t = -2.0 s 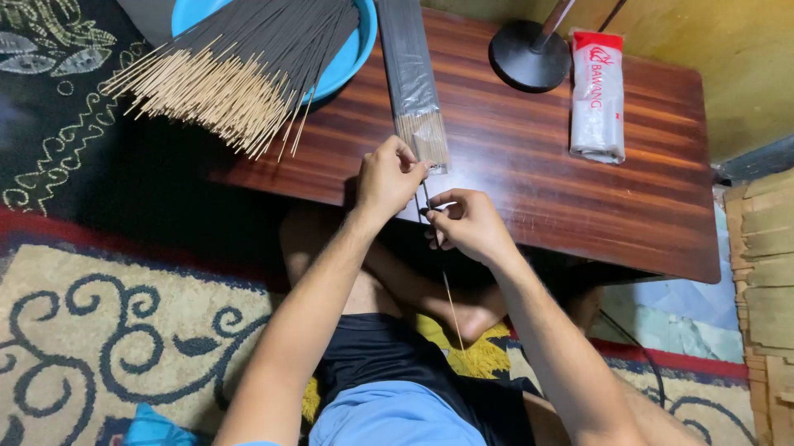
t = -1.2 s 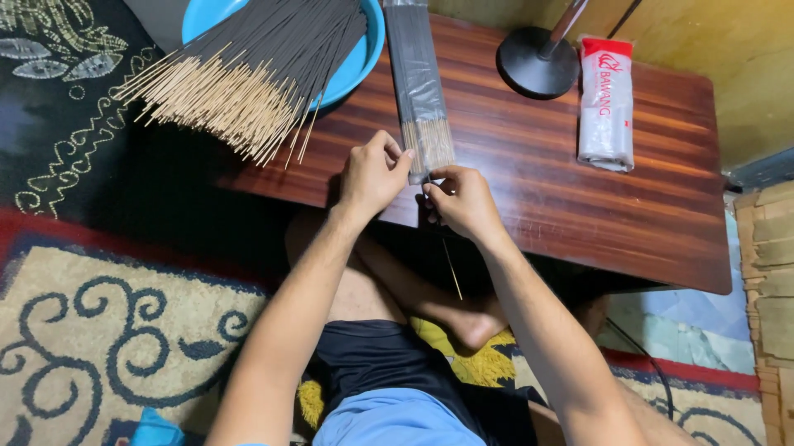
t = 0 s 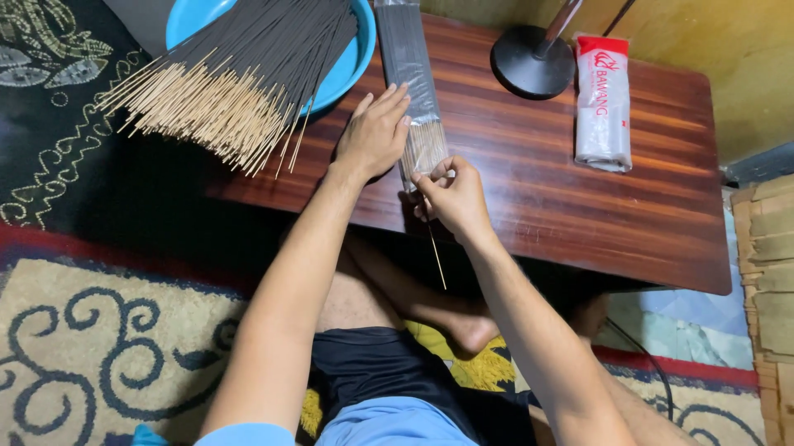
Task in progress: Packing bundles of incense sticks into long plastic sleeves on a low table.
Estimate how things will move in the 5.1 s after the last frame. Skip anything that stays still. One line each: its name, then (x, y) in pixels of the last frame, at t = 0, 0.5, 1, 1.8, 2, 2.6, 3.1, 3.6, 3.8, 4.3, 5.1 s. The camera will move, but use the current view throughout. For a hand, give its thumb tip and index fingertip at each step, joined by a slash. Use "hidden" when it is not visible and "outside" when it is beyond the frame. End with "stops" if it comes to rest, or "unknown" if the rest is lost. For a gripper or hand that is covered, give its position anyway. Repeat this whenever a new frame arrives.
black incense stick: (428, 223) (427, 201) (421, 192) (415, 194) hidden hidden hidden hidden hidden hidden hidden
right hand: (418, 176)/(437, 180) (419, 169)/(433, 172) (418, 174)/(431, 175) (422, 198)/(432, 192) (418, 181)/(426, 177) (426, 194)/(432, 176) (419, 182)/(433, 165) (417, 180)/(435, 153) (417, 180)/(435, 151) (411, 181)/(438, 144) (457, 185)/(464, 156)

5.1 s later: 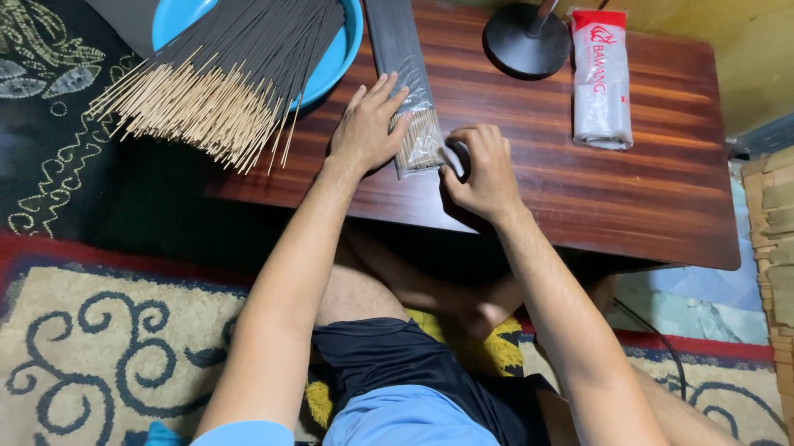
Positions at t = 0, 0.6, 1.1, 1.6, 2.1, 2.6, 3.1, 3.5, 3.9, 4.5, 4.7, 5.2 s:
black incense stick: hidden hidden hidden hidden hidden hidden hidden hidden hidden (371, 90) (392, 108) (407, 129)
left hand: (405, 118)/(403, 91) (404, 118)/(404, 91) (403, 119)/(403, 90) (405, 120)/(403, 91) (404, 120)/(404, 94) (397, 113)/(396, 99) (256, 79)/(254, 64) (242, 69)/(242, 58) (359, 81)/(369, 65) (432, 131)/(424, 119) (391, 108)/(385, 89) (422, 122)/(414, 115)
right hand: (446, 171)/(451, 141) (444, 164)/(450, 142) (436, 168)/(450, 142) (437, 169)/(443, 146) (436, 169)/(441, 157) (435, 168)/(447, 159) (438, 170)/(451, 158) (437, 169)/(449, 157) (437, 167)/(450, 154) (452, 147)/(446, 142) (462, 143)/(453, 138) (453, 145)/(448, 137)

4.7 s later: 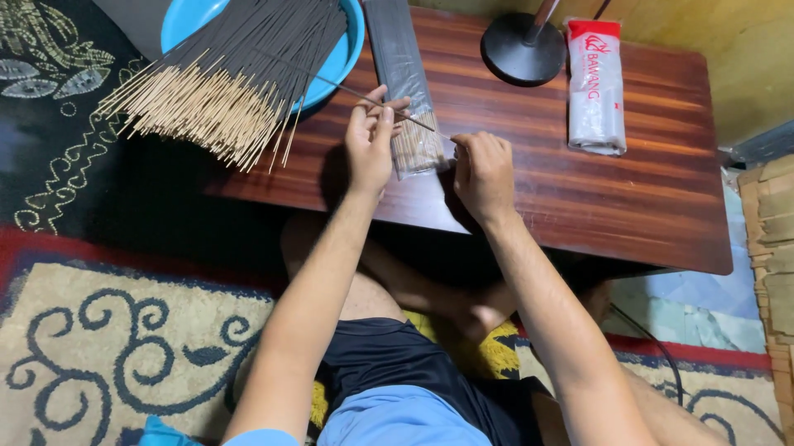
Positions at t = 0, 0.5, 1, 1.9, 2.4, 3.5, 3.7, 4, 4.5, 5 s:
black incense stick: (391, 108) (406, 129) (428, 141) (454, 185) (475, 250) (449, 255) (446, 252) (442, 255) (439, 260) (430, 234)
left hand: (390, 109)/(384, 89) (420, 122)/(412, 116) (395, 117)/(395, 111) (415, 160)/(406, 136) (403, 176)/(402, 158) (414, 177)/(398, 173) (398, 173)/(386, 166) (408, 177)/(394, 170) stops
right hand: (460, 144)/(451, 139) (451, 146)/(446, 138) (446, 148)/(441, 141) (445, 175)/(443, 161) (451, 223)/(453, 215) (422, 209)/(423, 204) (422, 205)/(423, 198) (411, 193)/(413, 188) (418, 217)/(420, 206) (419, 208)/(419, 193)

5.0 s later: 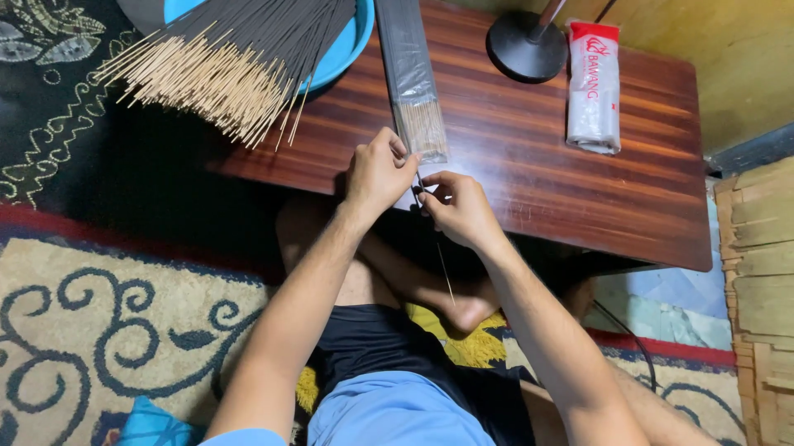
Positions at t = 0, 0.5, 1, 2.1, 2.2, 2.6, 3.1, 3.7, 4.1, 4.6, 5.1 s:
black incense stick: (433, 225) (420, 212) (421, 202) (416, 180) (413, 181) hidden hidden hidden hidden hidden hidden
left hand: (415, 161)/(401, 158) (405, 117)/(405, 93) (410, 115)/(403, 82) stops
right hand: (423, 199)/(423, 184) (413, 175)/(422, 165) (419, 193)/(435, 187) (417, 183)/(432, 174) (418, 183)/(431, 174) (414, 174)/(421, 162) (420, 163)/(429, 153) (421, 162)/(429, 149) (424, 160)/(436, 145) (433, 162)/(447, 147) (452, 162)/(454, 143)

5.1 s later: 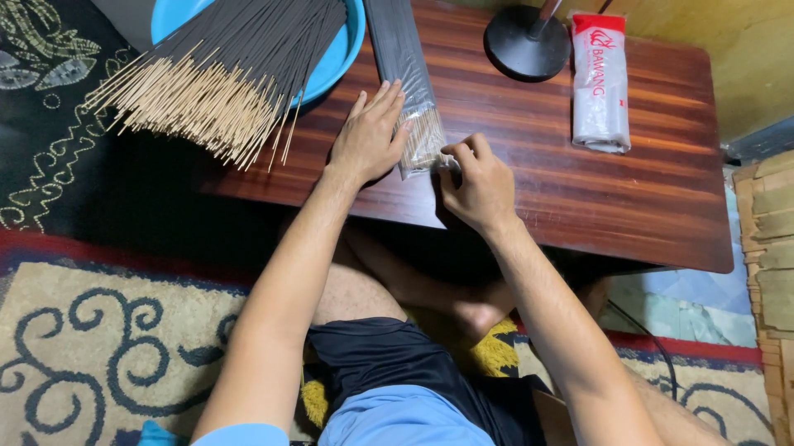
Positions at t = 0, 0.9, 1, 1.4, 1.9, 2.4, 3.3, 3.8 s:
right hand: (448, 170)/(448, 151) (444, 158)/(435, 157) (443, 160)/(433, 152) (440, 156)/(433, 147) (432, 157)/(424, 144) (434, 151)/(425, 142) (430, 166)/(429, 145) (428, 162)/(428, 147)

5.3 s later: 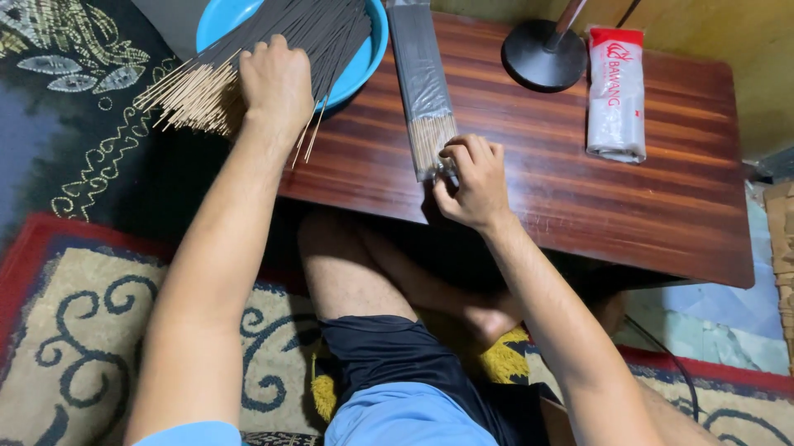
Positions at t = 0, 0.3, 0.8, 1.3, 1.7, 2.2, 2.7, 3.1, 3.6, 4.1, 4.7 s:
black incense stick: hidden hidden hidden hidden hidden (411, 107) (409, 124) (421, 136) (480, 187) (487, 259) (456, 260)
left hand: (288, 89)/(285, 73) (287, 90)/(284, 76) (279, 85)/(275, 67) (281, 84)/(275, 65) (391, 86)/(396, 82) (428, 117)/(424, 105) (421, 116)/(419, 110) (350, 95)/(363, 83) (418, 125)/(429, 119) (397, 152)/(399, 145) (428, 179)/(417, 179)
right hand: (439, 180)/(442, 153) (439, 180)/(442, 154) (440, 180)/(443, 154) (439, 179)/(442, 155) (438, 172)/(446, 153) (453, 152)/(446, 143) (445, 154)/(449, 134) (451, 151)/(447, 137) (444, 163)/(440, 151) (454, 227)/(459, 216) (429, 202)/(441, 189)

